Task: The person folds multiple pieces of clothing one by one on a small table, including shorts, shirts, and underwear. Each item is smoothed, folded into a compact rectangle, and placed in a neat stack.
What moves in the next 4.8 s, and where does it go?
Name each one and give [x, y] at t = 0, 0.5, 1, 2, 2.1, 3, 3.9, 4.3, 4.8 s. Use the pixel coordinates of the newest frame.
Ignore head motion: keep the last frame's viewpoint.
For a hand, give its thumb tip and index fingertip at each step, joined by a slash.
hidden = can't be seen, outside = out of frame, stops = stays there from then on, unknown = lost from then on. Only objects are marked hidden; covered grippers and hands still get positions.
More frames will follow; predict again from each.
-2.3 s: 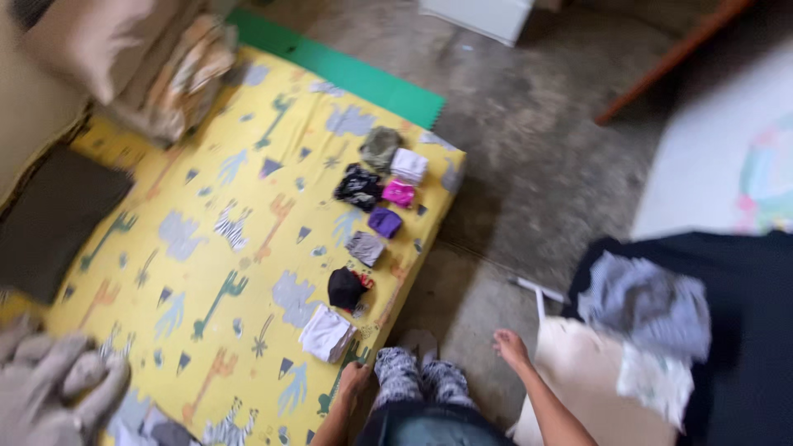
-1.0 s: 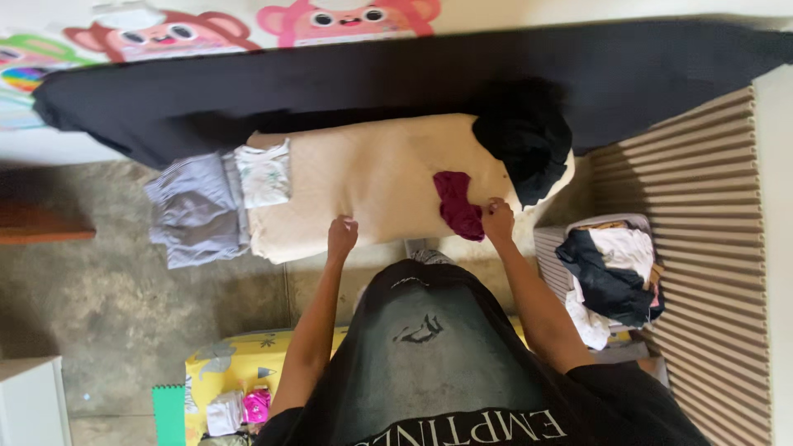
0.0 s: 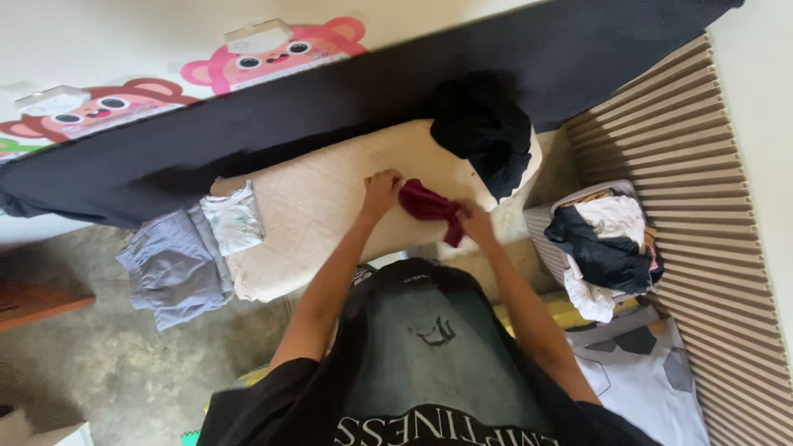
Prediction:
magenta underwear: [430, 206] [388, 184] [328, 139] [304, 126] [309, 133] [336, 153] [370, 218] stops
left hand: [402, 184]/[401, 181] [338, 184]/[337, 171] [232, 166]/[239, 146] [217, 170]/[216, 160] [228, 168]/[212, 174] [283, 208]/[273, 205] [312, 236]/[309, 239] [323, 243]/[314, 252] [336, 219]/[329, 207]
right hand: [455, 210]/[453, 199] [415, 180]/[413, 164] [401, 101]/[384, 87] [379, 112]/[355, 77] [385, 111]/[354, 95] [409, 141]/[408, 132] [415, 187]/[415, 187] [410, 206]/[414, 195] [393, 193]/[383, 183]

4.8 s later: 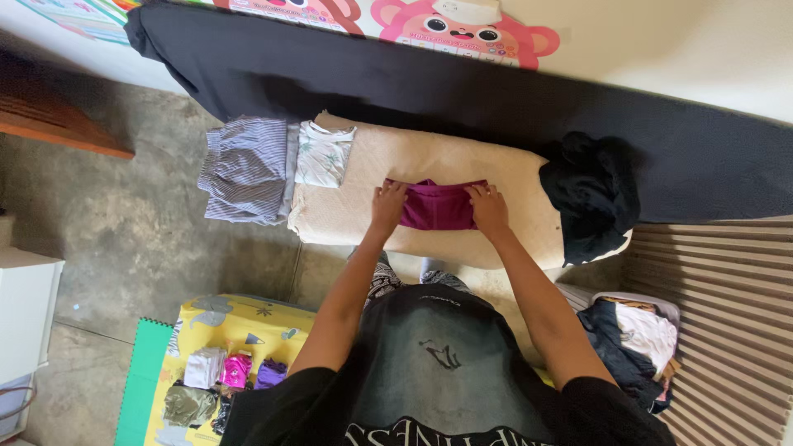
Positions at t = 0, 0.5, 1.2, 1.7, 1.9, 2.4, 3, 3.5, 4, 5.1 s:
magenta underwear: [436, 206] [433, 207] [431, 206] [419, 205] [417, 181] [418, 205] [428, 228] [431, 221] [432, 214] [329, 203]
left hand: [406, 196]/[406, 182] [391, 190]/[388, 182] [421, 213]/[428, 232] [418, 196]/[414, 192] [408, 171]/[406, 171] [417, 225]/[407, 228] [417, 246]/[411, 240] [425, 238]/[416, 218] [417, 205]/[408, 197] [320, 196]/[323, 197]
right hand: [472, 199]/[467, 186] [472, 199]/[474, 191] [444, 198]/[446, 181] [421, 193]/[428, 188] [421, 165]/[426, 153] [432, 221]/[438, 194] [438, 257]/[438, 244] [441, 235]/[445, 227] [446, 208]/[455, 197] [477, 248]/[483, 236]

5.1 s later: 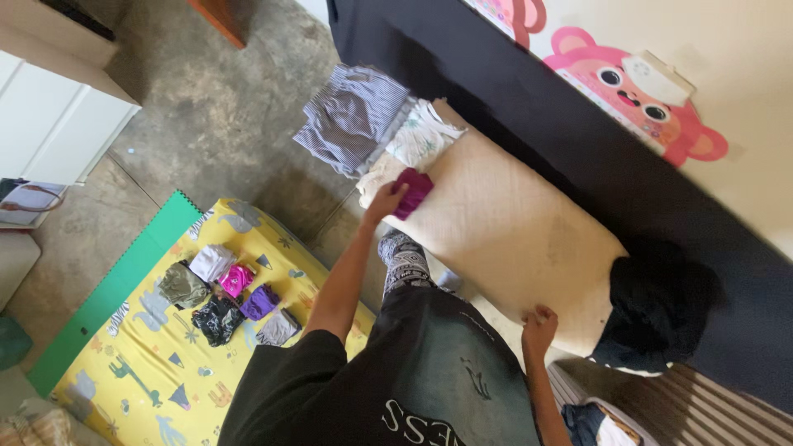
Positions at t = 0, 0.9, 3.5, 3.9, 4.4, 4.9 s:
black button-up shirt: [654, 310] [686, 309] [741, 132] [587, 221] [601, 213] [652, 180]
left hand: [412, 183]/[411, 185] [438, 207]/[437, 196] outside [550, 164]/[532, 151] [626, 154]/[599, 171] [707, 49]/[662, 94]
right hand: [531, 305]/[542, 297] [628, 324]/[647, 327] outside [723, 282]/[732, 284] [545, 211]/[594, 193] [765, 167]/[767, 129]

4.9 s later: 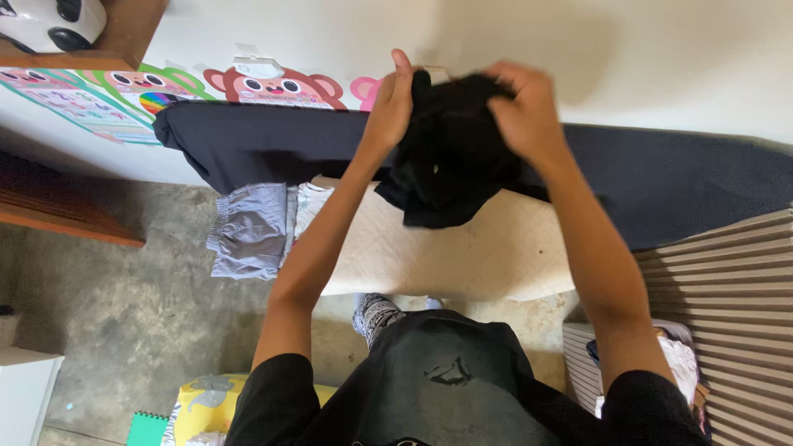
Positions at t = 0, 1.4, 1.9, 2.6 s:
black button-up shirt: [449, 149] [439, 114] [447, 131] [440, 233]
left hand: [400, 56]/[413, 92] [270, 16]/[261, 16] [308, 106]/[300, 100] [361, 308]/[362, 301]
right hand: [493, 104]/[473, 82] [606, 44]/[612, 59] [596, 92]/[600, 103] [507, 314]/[508, 305]

